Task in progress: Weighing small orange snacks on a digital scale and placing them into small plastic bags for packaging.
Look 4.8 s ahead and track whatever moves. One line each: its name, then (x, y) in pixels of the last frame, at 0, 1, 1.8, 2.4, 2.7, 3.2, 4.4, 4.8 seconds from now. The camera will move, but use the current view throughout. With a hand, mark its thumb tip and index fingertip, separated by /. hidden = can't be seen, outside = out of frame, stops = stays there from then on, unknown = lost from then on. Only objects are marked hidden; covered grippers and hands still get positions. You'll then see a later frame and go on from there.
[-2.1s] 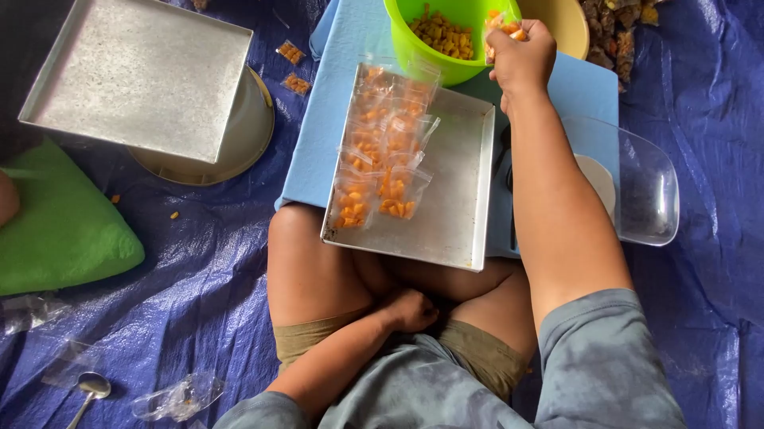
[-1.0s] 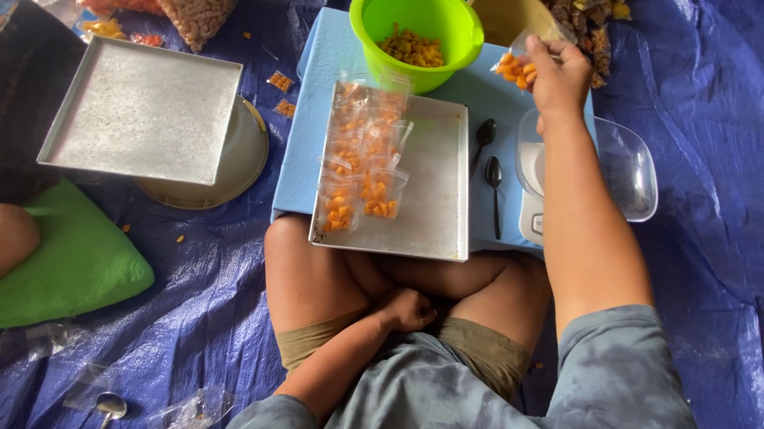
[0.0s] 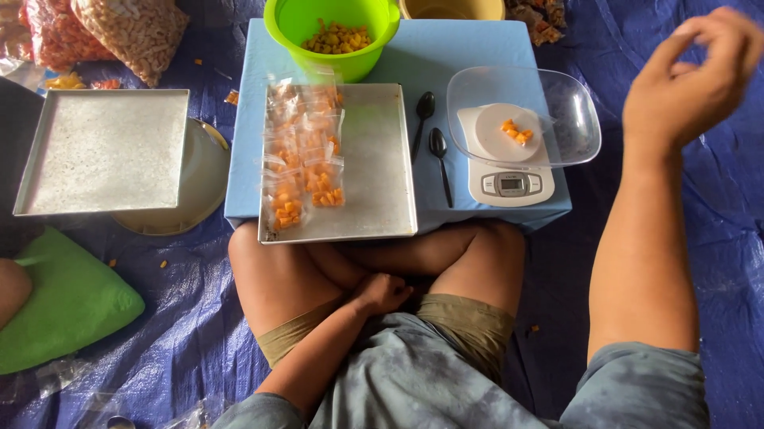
small clear bag of orange snacks: (517, 131) (517, 131) (517, 131) (508, 125) (511, 120) (508, 112) (321, 208) (323, 204)
right hand: (694, 25)/(686, 32) (593, 87)/(595, 76) (538, 126)/(546, 114) (519, 129)/(534, 110) (526, 129)/(529, 116) (521, 121)/(526, 116) (331, 211)/(345, 203) (356, 284)/(355, 283)

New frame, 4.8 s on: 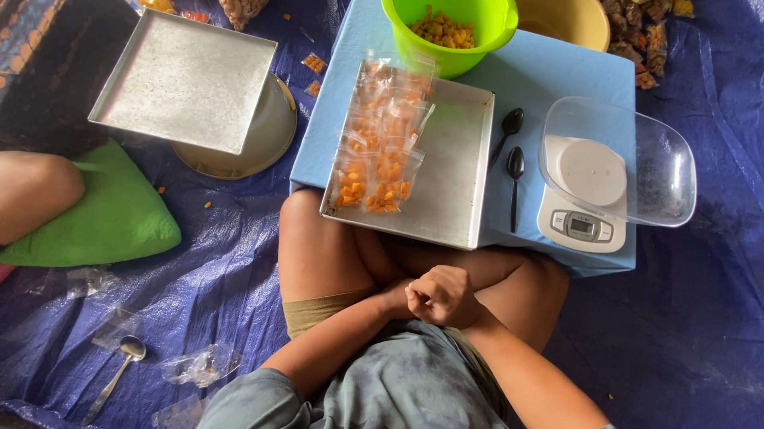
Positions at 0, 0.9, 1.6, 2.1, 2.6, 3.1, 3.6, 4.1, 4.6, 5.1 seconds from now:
left hand: (436, 304)/(425, 300) (436, 309)/(419, 303) (436, 307)/(423, 304) (436, 304)/(422, 302) (437, 306)/(423, 304) (364, 272)/(362, 276) (200, 153)/(211, 160) (152, 136)/(178, 146) (135, 142)/(144, 146) (134, 133)/(140, 132)
right hand: (411, 287)/(411, 286) (421, 269)/(424, 266) (424, 271)/(424, 267) (424, 272)/(423, 269) (424, 270)/(423, 268) (420, 272)/(421, 268) (418, 272)/(418, 266) (421, 276)/(420, 270) stops

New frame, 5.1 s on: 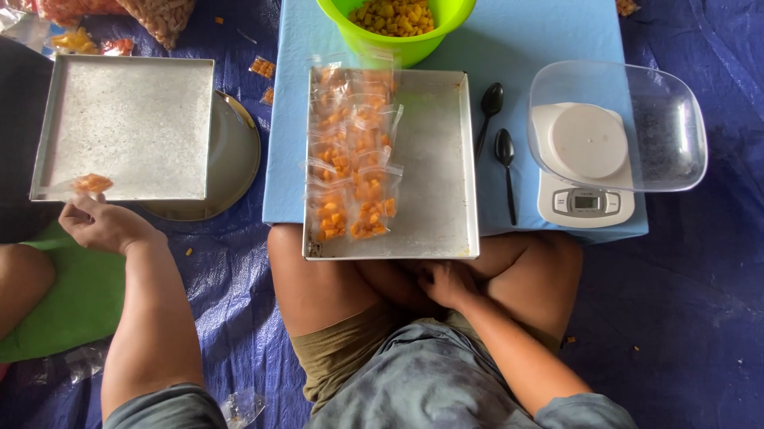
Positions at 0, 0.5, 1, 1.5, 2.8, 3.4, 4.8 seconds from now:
small clear bag of orange snacks: (86, 185) (333, 234) (483, 305) (493, 298) (588, 94) stops
left hand: (71, 200)/(79, 196) (298, 221)/(310, 235) (486, 318)/(480, 312) (483, 304)/(487, 295) (445, 299)/(452, 276) (442, 300)/(455, 298) (444, 299)/(440, 293)
right hand: (422, 278)/(419, 271) (423, 288)/(417, 283) (482, 317)/(485, 299) (511, 303)/(510, 297) (625, 63)/(629, 52) (479, 277)/(480, 274) (441, 265)/(440, 262)

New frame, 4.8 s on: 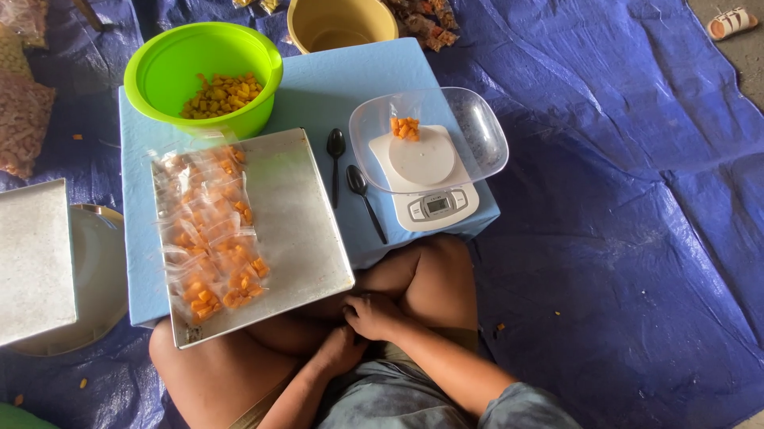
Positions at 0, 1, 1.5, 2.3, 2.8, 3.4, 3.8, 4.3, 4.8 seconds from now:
small clear bag of orange snacks: (405, 124) (405, 124) (400, 127) (401, 120) (324, 99) (233, 68) (240, 75) (232, 75) (224, 72)
right hand: (347, 311)/(347, 308) (447, 102)/(445, 102) (406, 127)/(428, 115) (403, 125)/(415, 107) (323, 106)/(316, 90) (220, 76)/(231, 72) (239, 91)/(244, 70) (227, 84)/(234, 74) (220, 78)/(226, 88)

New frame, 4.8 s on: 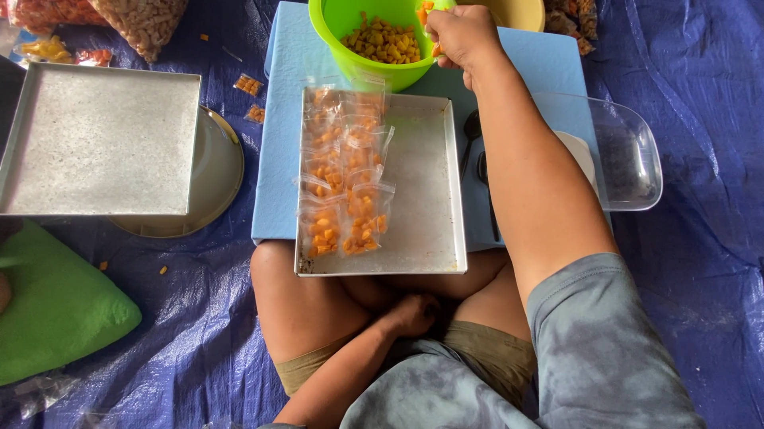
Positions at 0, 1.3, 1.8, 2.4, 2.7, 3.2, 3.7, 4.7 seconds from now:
small clear bag of orange snacks: (431, 20) (363, 251) (369, 264) stops
left hand: (429, 317)/(438, 311) (430, 313)/(431, 305) (430, 316)/(430, 311) (422, 315)/(413, 315) (422, 313)/(414, 314) (414, 312)/(416, 304) (446, 338)/(445, 330) (308, 316)/(279, 293)
right hand: (433, 25)/(432, 38) (379, 241)/(374, 230) (453, 249)/(449, 251) (422, 289)/(419, 286) (423, 287)/(417, 285) (421, 286)/(416, 280) (432, 260)/(432, 246) (436, 255)/(451, 240)

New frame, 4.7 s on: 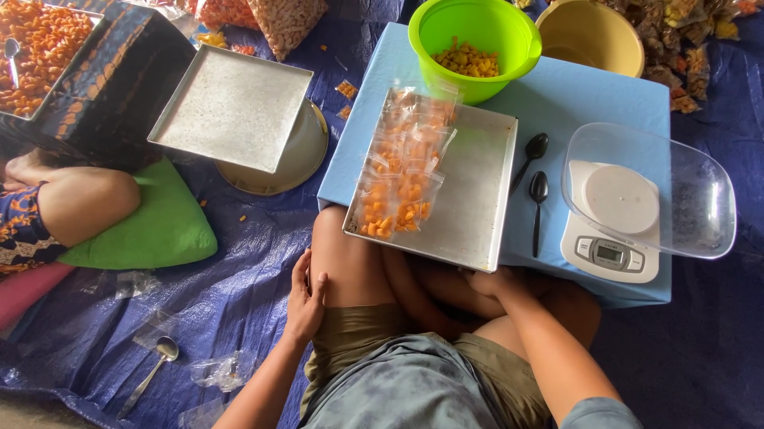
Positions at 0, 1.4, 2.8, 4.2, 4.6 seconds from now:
left hand: (325, 274)/(309, 252) (283, 277)/(298, 299) (448, 334)/(434, 334) (447, 336)/(439, 330) (448, 337)/(440, 329)

